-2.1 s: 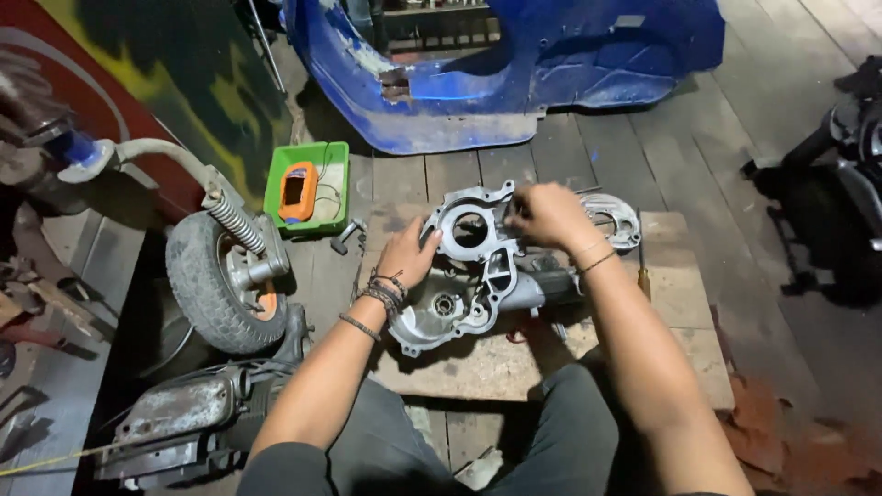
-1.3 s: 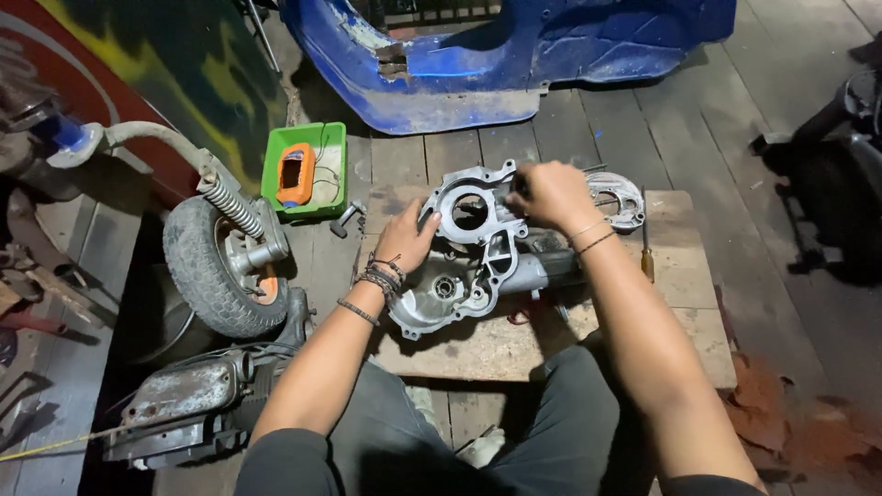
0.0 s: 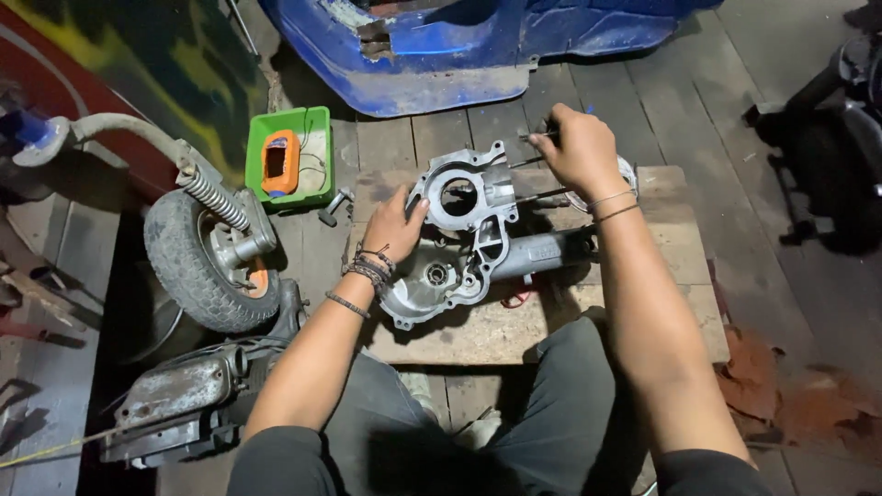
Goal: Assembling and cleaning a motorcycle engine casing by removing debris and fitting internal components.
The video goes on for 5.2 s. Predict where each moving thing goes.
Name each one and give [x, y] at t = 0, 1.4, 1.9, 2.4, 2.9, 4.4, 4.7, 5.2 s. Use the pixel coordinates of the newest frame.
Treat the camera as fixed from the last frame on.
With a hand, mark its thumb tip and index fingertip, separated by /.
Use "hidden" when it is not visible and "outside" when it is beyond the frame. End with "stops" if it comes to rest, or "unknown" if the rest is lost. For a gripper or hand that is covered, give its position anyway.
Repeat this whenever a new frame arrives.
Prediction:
small metal scraping tool: [543, 131] [532, 138] [528, 135] [537, 136] [519, 146] [537, 135] [525, 145] [535, 133]
left hand: [430, 202]/[410, 190] [438, 195]/[422, 192] [439, 186]/[421, 181] stops
right hand: [531, 144]/[547, 135] [521, 143]/[537, 145] [513, 141]/[518, 143] [522, 141]/[537, 147] [509, 155]/[521, 149] [524, 139]/[533, 137] [517, 148]/[525, 143] [522, 150]/[535, 146]

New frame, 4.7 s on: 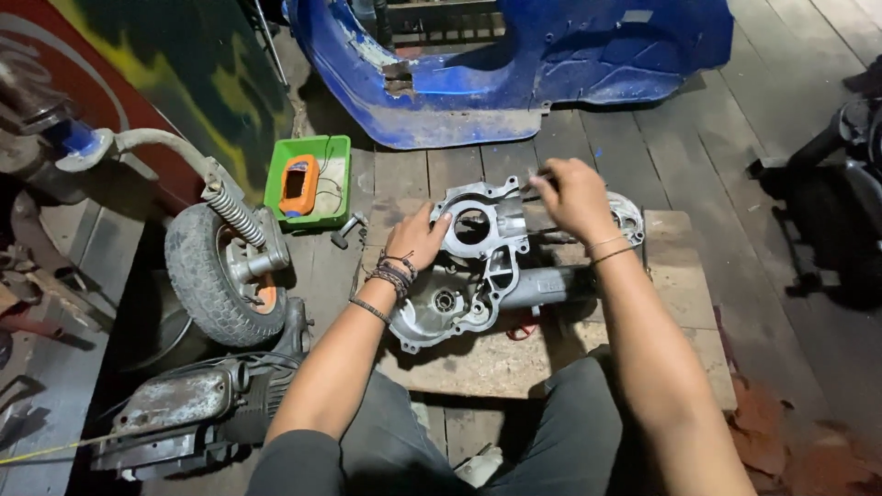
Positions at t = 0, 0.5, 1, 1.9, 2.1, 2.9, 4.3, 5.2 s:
small metal scraping tool: [539, 180] [548, 170] [545, 172] [528, 184] [562, 165] [548, 173] [524, 184] [533, 180]
right hand: [531, 183]/[538, 179] [536, 185]/[548, 182] [535, 182]/[545, 179] [523, 190]/[532, 187] [549, 173]/[559, 173] [536, 187]/[544, 184] [519, 188]/[527, 185] [523, 186]/[528, 181]

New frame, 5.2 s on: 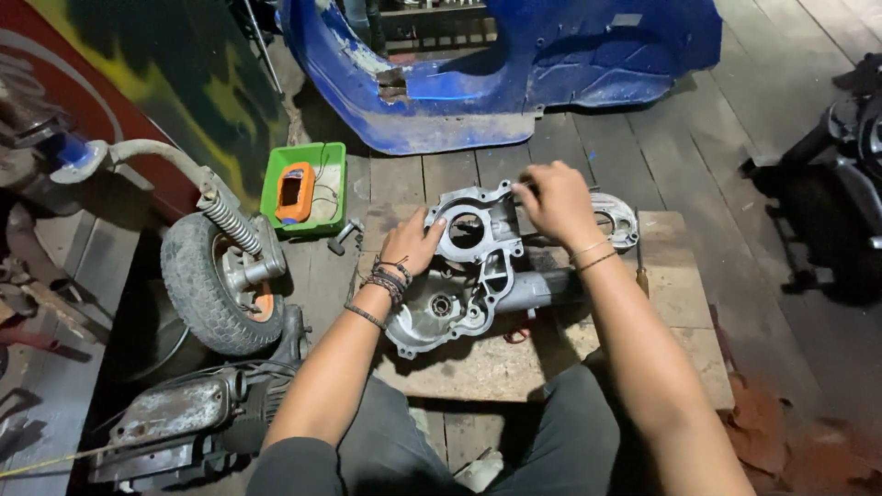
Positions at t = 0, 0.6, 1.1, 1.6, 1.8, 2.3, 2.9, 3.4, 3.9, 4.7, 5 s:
small metal scraping tool: [525, 183] [540, 175] [518, 187] [527, 180] [552, 170] [531, 178] stops
right hand: [515, 189]/[520, 184] [529, 180]/[537, 177] [514, 191]/[519, 186] [517, 188]/[526, 186] [538, 176]/[550, 176] [522, 187]/[531, 183] [528, 185]/[539, 182] [526, 186]/[535, 183] stops

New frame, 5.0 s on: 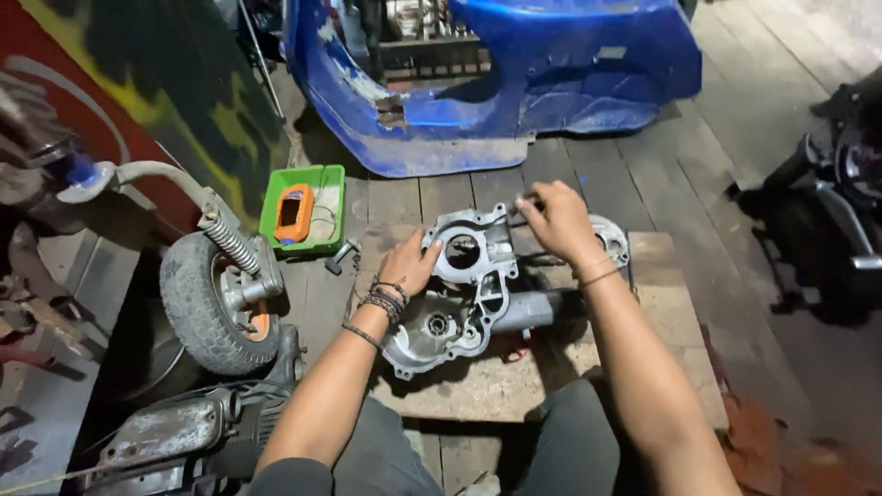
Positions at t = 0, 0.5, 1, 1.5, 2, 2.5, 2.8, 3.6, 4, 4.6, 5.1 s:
small metal scraping tool: [528, 201] [524, 204] [540, 196] [554, 189] [532, 212] [510, 230] [507, 231] [524, 228] [507, 228] [505, 224] [530, 221]
left hand: [443, 240]/[428, 235] [442, 240]/[429, 236] [443, 242]/[429, 239] [445, 243]/[432, 240] [442, 240]/[429, 221] [466, 267]/[432, 213] [469, 272]/[433, 213] [467, 271]/[431, 216] [468, 274]/[433, 215] [499, 304]/[478, 255] [511, 314]/[479, 264]
right hand: [517, 203]/[524, 203] [514, 210]/[520, 208] [529, 202]/[538, 201] [543, 192]/[553, 191] [520, 214]/[531, 214] [501, 236]/[505, 231] [501, 235]/[507, 233] [516, 236]/[520, 236] [498, 229]/[500, 229] [502, 228]/[501, 229] [522, 221]/[523, 222]

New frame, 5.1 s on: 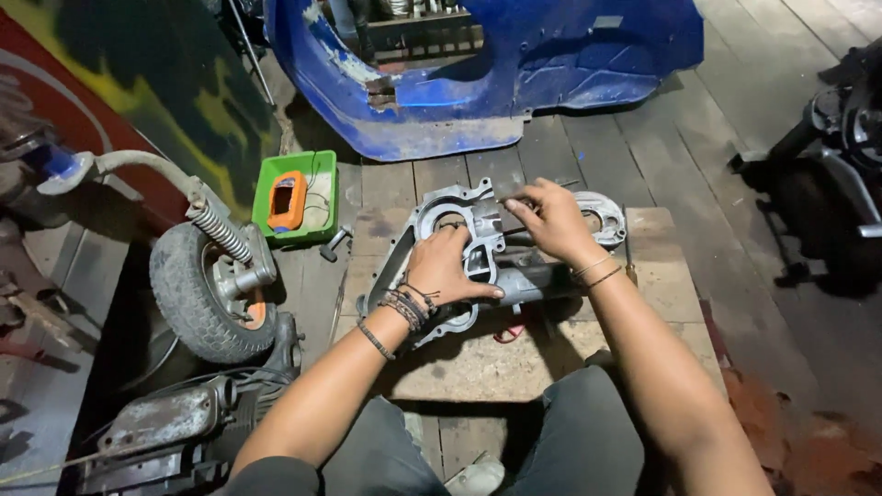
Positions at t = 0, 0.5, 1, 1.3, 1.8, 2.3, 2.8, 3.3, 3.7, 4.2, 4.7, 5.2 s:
small metal scraping tool: [518, 201] [508, 172] [491, 173] [507, 224] [511, 230] [518, 225] [517, 219] [508, 229] [526, 213] [519, 216] [522, 217] [525, 215]
left hand: [501, 298]/[467, 248] [501, 295]/[467, 248] [501, 307]/[468, 257] [500, 301]/[467, 255] [488, 266]/[468, 250] [480, 256]/[463, 246] [475, 252]/[466, 240] [476, 259]/[466, 247] stops
right hand: [509, 201]/[512, 203] [489, 170]/[495, 168] [478, 162]/[480, 164] [498, 222]/[498, 219] [504, 228]/[506, 224] [510, 229]/[515, 226] [506, 226]/[515, 223] [498, 232]/[505, 228] [512, 220]/[521, 216] [507, 222]/[519, 220] [512, 225]/[518, 222] [515, 221]/[524, 220]

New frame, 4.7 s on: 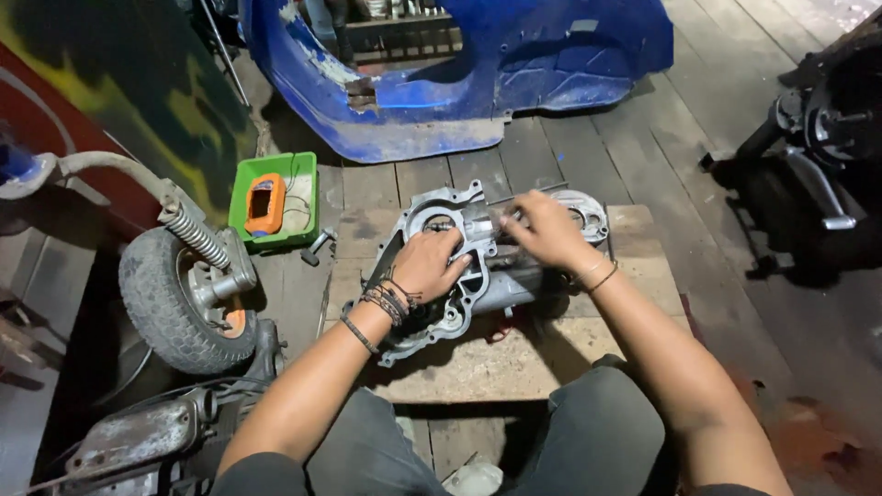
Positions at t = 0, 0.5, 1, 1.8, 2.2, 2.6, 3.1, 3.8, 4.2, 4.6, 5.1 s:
small metal scraping tool: [511, 215] [514, 212] [504, 225] [516, 214] [515, 212] [503, 218] [511, 218] [510, 172] [484, 204] [487, 202] [495, 195]
right hand: [501, 223]/[507, 220] [504, 218]/[513, 217] [497, 229]/[507, 225] [502, 223]/[512, 219] [503, 222]/[514, 216] [497, 226]/[506, 219] [500, 227]/[508, 222] [496, 180]/[513, 184] [478, 211]/[492, 207] [482, 203]/[495, 199] [484, 201]/[492, 196]

